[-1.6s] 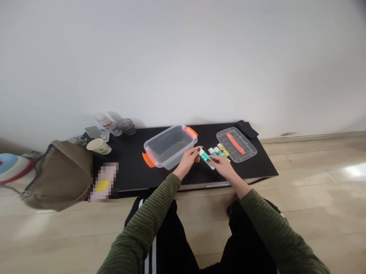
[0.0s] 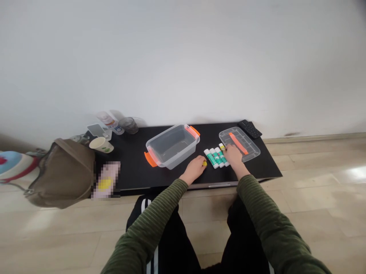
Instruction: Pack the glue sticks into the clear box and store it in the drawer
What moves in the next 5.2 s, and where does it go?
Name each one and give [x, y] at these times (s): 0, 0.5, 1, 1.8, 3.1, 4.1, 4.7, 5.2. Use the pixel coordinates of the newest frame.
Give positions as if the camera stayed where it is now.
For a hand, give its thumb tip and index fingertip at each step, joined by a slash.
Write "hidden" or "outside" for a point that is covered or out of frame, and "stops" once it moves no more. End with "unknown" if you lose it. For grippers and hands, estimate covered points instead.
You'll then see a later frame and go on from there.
clear plastic box with orange latches: [173, 146] [173, 146] [173, 146] [173, 146] [183, 164] [187, 166] stops
green and white glue stick: [222, 156] [222, 156] [222, 156] [222, 156] [222, 156] [226, 154] [223, 142] [179, 176]
yellow glue stick: [224, 149] [221, 146] [212, 157] [207, 161] hidden [178, 184] stops
small yellow glue cap: [205, 163] [205, 159] [203, 153] [203, 154] hidden hidden hidden hidden
left hand: [204, 166]/[207, 164] [205, 161]/[206, 159] [203, 151]/[203, 154] [200, 157]/[202, 152] [166, 174]/[160, 156] [168, 173]/[167, 158] stops
right hand: [225, 150]/[226, 149] [222, 150]/[224, 149] [215, 161]/[213, 157] [208, 165]/[206, 163] unknown

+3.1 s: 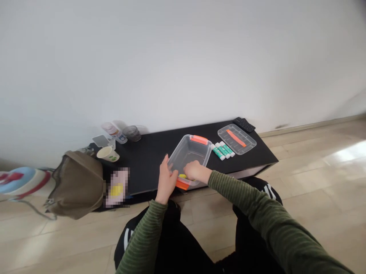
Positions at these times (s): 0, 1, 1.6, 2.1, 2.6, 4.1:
green and white glue stick: [222, 151] [222, 151] [222, 151] [222, 151] [222, 151] [191, 162]
green and white glue stick: [227, 148] [226, 148] [223, 136] [187, 171] [191, 175] [190, 173]
left hand: [176, 171]/[168, 155] [177, 170]/[174, 156] stops

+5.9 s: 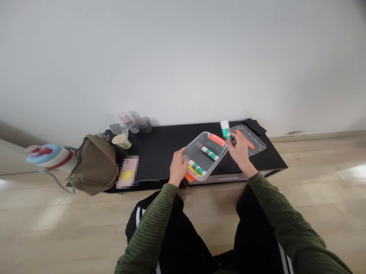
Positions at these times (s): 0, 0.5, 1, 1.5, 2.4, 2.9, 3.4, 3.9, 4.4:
clear plastic box with orange latches: [204, 157] [204, 156] [206, 156] [208, 151] [213, 150] stops
clear lid with orange handle: [247, 140] [247, 140] [247, 140] [246, 139] [238, 128] [215, 144] stops
green and white glue stick: [226, 132] [201, 161] [215, 152] stops
left hand: [185, 161]/[186, 148] [186, 161]/[186, 148] [187, 159]/[189, 146] [190, 146]/[186, 139] [193, 138]/[192, 140] [195, 138]/[195, 139] [196, 145]/[193, 140] [196, 147]/[196, 148] [197, 150]/[196, 149]
right hand: [226, 140]/[226, 137] [207, 162]/[206, 160] [231, 141]/[228, 139] [246, 155]/[246, 156] [259, 132]/[257, 130] [232, 128]/[231, 133] [229, 130]/[229, 137] [231, 137]/[229, 143] [230, 144]/[230, 143]

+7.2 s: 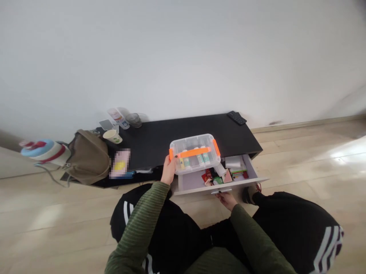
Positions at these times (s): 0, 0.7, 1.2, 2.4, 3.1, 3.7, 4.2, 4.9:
clear plastic box with orange latches: [195, 156] [199, 168] [201, 175] hidden hidden hidden hidden [199, 176]
clear lid with orange handle: [194, 151] [199, 164] [201, 171] hidden hidden hidden hidden [199, 173]
pale drawer with metal handle: [218, 178] [221, 182] [221, 181] [213, 164] [213, 164] [214, 165] [214, 167] [219, 179]
right hand: [217, 191]/[220, 191] [217, 199]/[221, 197] [217, 196]/[221, 196] [224, 172]/[211, 157] [215, 163]/[214, 160] [211, 160]/[210, 161] [212, 172]/[215, 171] [211, 174]/[212, 172]

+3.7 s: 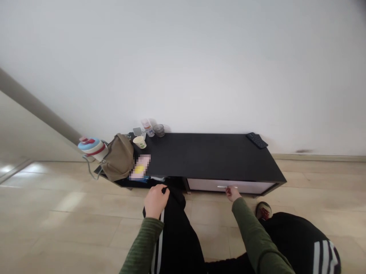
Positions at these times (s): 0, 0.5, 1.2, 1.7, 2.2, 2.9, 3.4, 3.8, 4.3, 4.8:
clear plastic box with orange latches: hidden hidden [211, 195] [217, 197] [222, 186] [229, 166] [216, 157] stops
clear lid with orange handle: hidden hidden [211, 192] [217, 194] [221, 182] [229, 161] [216, 153] [217, 152] [217, 152] hidden
pale drawer with metal handle: [228, 186] [228, 188] [232, 204] [232, 204] [233, 208] [227, 186] [226, 181] stops
left hand: [166, 188]/[167, 187] [166, 187]/[165, 186] [164, 189]/[163, 187] [172, 191]/[172, 187] [206, 225]/[205, 226] [200, 169]/[202, 171] [199, 149]/[199, 154] [198, 147]/[199, 154] [197, 148]/[199, 155] [193, 147]/[196, 153]
right hand: [225, 180]/[224, 181] [225, 194]/[229, 194] [223, 196]/[225, 193] [228, 197]/[231, 195] unknown

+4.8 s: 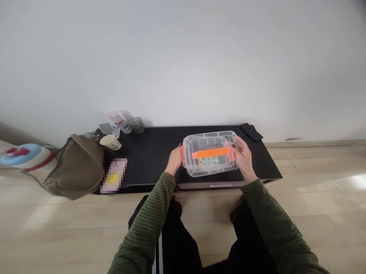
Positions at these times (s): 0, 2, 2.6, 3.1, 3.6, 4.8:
clear plastic box with orange latches: [207, 156] [187, 144] [183, 143] stops
green and white glue stick: [209, 161] hidden [207, 167] [211, 163] [223, 155] hidden
green and white glue stick: [216, 160] hidden [206, 158] [211, 156] [226, 153] hidden
left hand: [180, 148]/[184, 155] [191, 156]/[188, 157] [198, 155]/[201, 151] [203, 152]/[203, 156] [209, 162]/[202, 159] [193, 156]/[196, 148]

